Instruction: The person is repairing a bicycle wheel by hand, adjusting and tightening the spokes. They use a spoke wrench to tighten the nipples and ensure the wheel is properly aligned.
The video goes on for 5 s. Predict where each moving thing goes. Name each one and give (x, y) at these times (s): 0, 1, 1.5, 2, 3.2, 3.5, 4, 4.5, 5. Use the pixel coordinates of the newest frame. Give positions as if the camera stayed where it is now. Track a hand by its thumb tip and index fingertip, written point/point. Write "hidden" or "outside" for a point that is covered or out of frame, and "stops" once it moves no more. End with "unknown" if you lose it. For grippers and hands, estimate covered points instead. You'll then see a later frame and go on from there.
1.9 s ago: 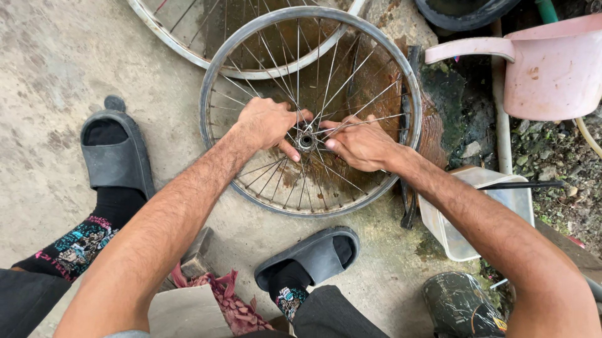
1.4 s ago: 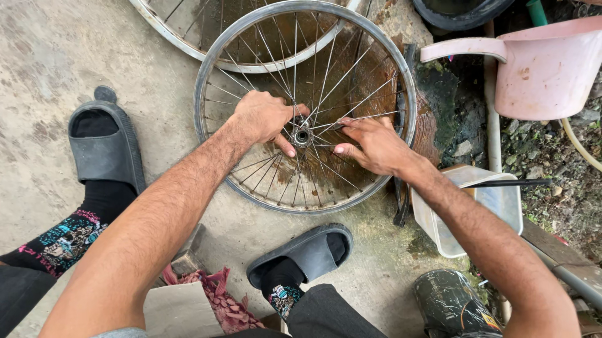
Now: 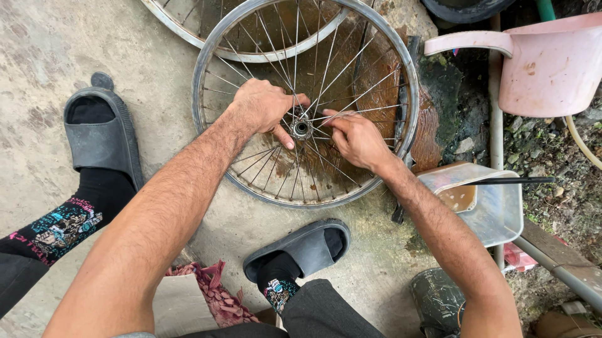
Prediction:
left hand: (290, 154)/(303, 103) (287, 155)/(309, 113) (285, 151)/(312, 97) (285, 152)/(312, 97) (283, 153)/(311, 113) (285, 153)/(312, 101) stops
right hand: (337, 129)/(328, 118) (327, 131)/(318, 125) (313, 129)/(317, 118) (329, 131)/(327, 113) (314, 135)/(319, 112) (313, 132)/(320, 111) (309, 127)/(316, 114) (318, 128)/(327, 106) (311, 134)/(318, 111)

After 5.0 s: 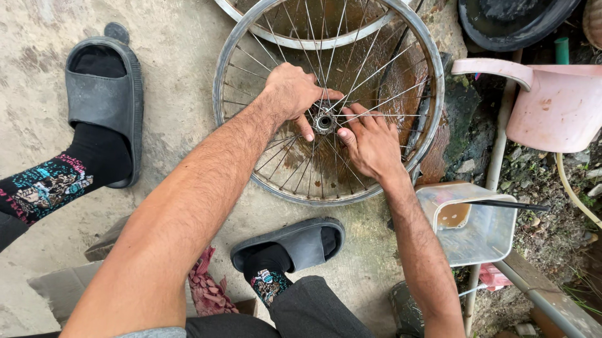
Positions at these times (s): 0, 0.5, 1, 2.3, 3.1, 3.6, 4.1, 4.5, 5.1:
rusty grey spoked bicycle wheel: (327, 100) (326, 99) (332, 100) (342, 105) stops
left hand: (306, 145)/(341, 94) (302, 138)/(336, 90) (316, 138)/(314, 122) (323, 175)/(324, 131) stops
right hand: (339, 132)/(347, 109) (365, 140)/(373, 119) (352, 143)/(351, 137) (353, 152)/(349, 125) (344, 150)/(342, 132) (347, 162)/(352, 135) (342, 154)/(341, 130) (347, 153)/(339, 129) (356, 155)/(357, 139)

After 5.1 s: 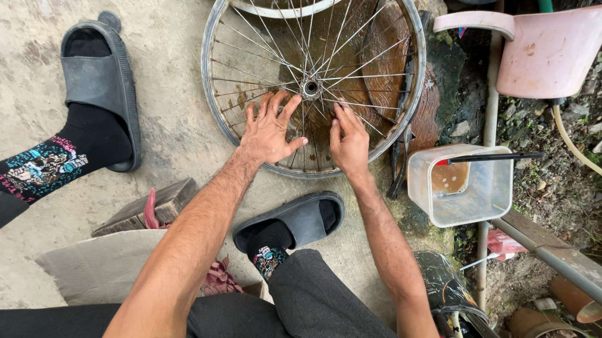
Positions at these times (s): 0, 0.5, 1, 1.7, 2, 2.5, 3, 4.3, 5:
rusty grey spoked bicycle wheel: (312, 68) (316, 68) (315, 68) (315, 65) (315, 63) (330, 57) outside outside outside
left hand: (303, 143)/(298, 95) (305, 142)/(300, 94) (304, 143)/(300, 95) (304, 140)/(299, 91) (304, 139)/(299, 91) (312, 143)/(314, 89) (336, 135)/(335, 50) (391, 87)/outside (398, 82)/outside
right hand: (335, 119)/(336, 104) (337, 116)/(330, 84) (333, 111)/(336, 83) (306, 112)/(327, 90) (301, 113)/(319, 84) (312, 117)/(329, 84) (348, 111)/(383, 63) (421, 43)/outside (433, 22)/outside

